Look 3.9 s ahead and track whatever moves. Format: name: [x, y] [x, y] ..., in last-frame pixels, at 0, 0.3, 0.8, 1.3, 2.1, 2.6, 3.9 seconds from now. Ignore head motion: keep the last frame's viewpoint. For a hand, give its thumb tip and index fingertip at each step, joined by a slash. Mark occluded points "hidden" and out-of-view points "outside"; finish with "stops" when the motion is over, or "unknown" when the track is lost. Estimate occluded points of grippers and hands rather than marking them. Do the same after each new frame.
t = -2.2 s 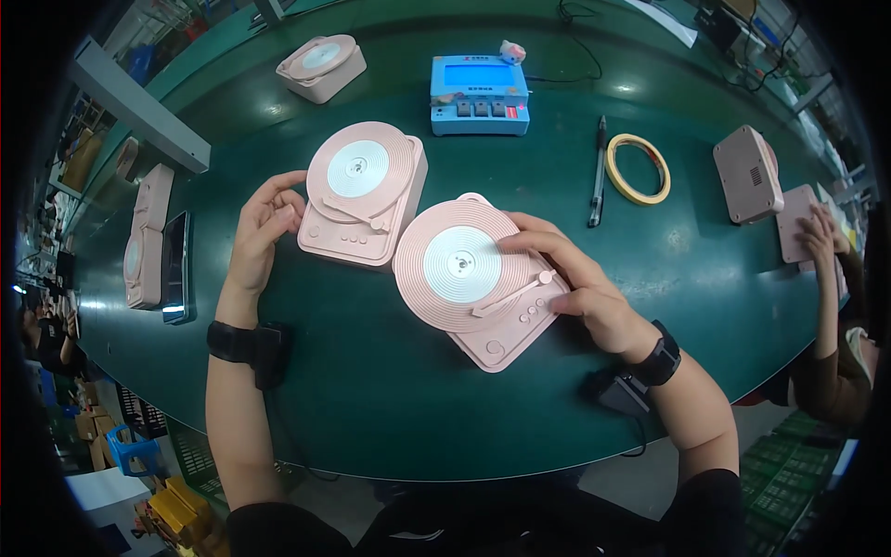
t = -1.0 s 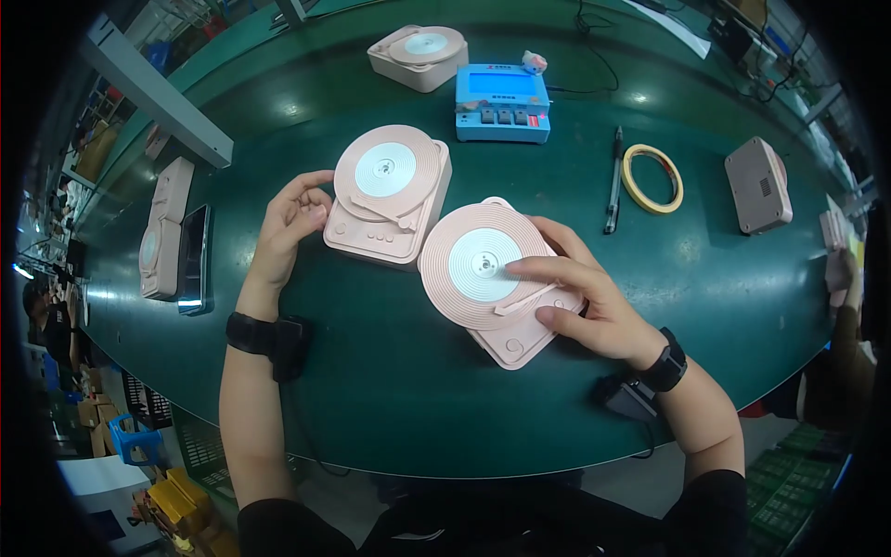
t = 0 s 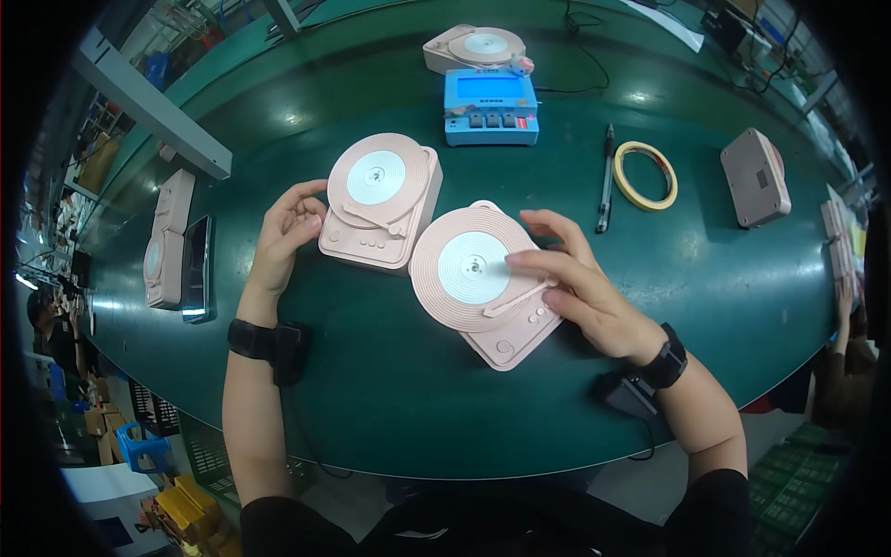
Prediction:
pink turntable-shaped speaker: [475, 50] [475, 50] [523, 56] [486, 11] [304, 188] stops
left hand: [323, 218]/[331, 184] [361, 111]/[363, 69] [496, 64]/[525, 27] [452, 24]/outside [264, 202]/[273, 201] [253, 203]/[268, 204] [260, 206]/[270, 204]
right hand: [554, 304]/[513, 262] [549, 317]/[514, 253] [534, 319]/[495, 255] [541, 309]/[497, 246] [555, 309]/[509, 235] [558, 315]/[518, 241] [564, 312]/[518, 241]

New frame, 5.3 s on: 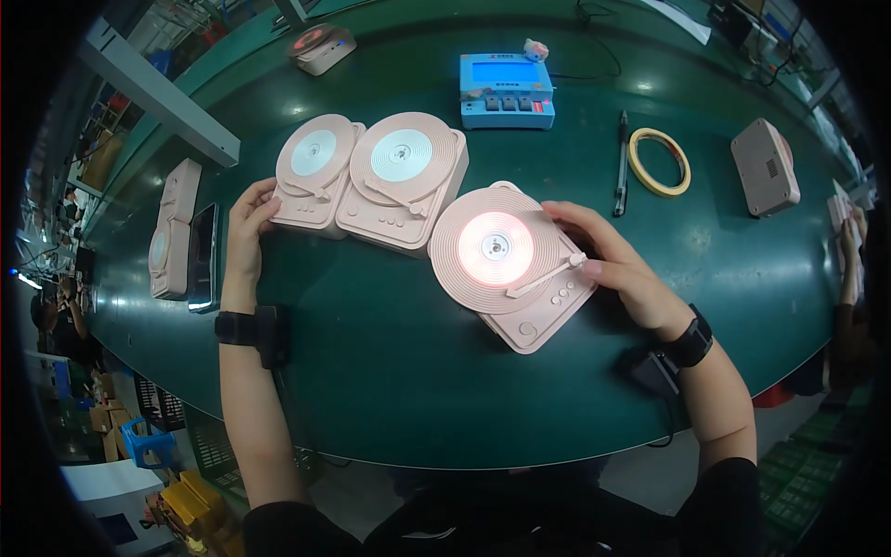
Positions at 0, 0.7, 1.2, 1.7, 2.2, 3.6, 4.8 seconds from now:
pink turntable-shaped speaker: [322, 49] [322, 49] [322, 49] [322, 49] [322, 49] [507, 20] [298, 357]
left hand: [275, 197]/[282, 180] [282, 196]/[288, 181] [279, 198]/[284, 182] [276, 196]/[282, 181] [280, 197]/[284, 181] [510, 24]/outside [300, 408]/[267, 365]
right hand: [586, 273]/[543, 215] [569, 294]/[535, 229] [574, 288]/[536, 227] [572, 283]/[531, 231] [569, 287]/[528, 228] [541, 292]/[511, 244] [573, 297]/[529, 231]

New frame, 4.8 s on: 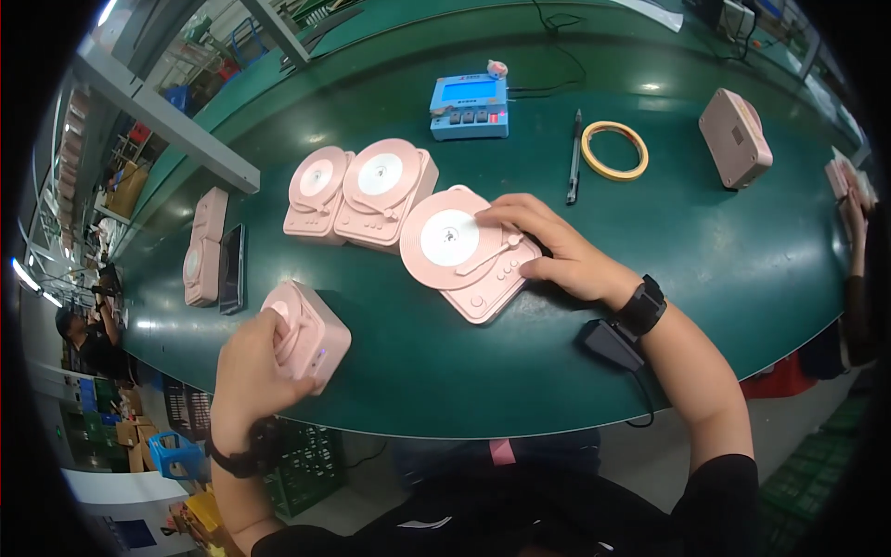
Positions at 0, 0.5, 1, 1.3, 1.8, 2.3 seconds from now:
pink turntable-shaped speaker: [305, 334] [274, 270] stops
left hand: [307, 381]/[280, 342] [359, 298]/[335, 273] [359, 278]/[328, 271] [344, 289]/[318, 273] [327, 287]/[312, 268] [350, 259]/[348, 232]
right hand: [527, 275]/[484, 222] [513, 305]/[482, 280] [506, 322]/[493, 307] [510, 324]/[492, 307] [508, 321]/[494, 307] [491, 317]/[479, 307]

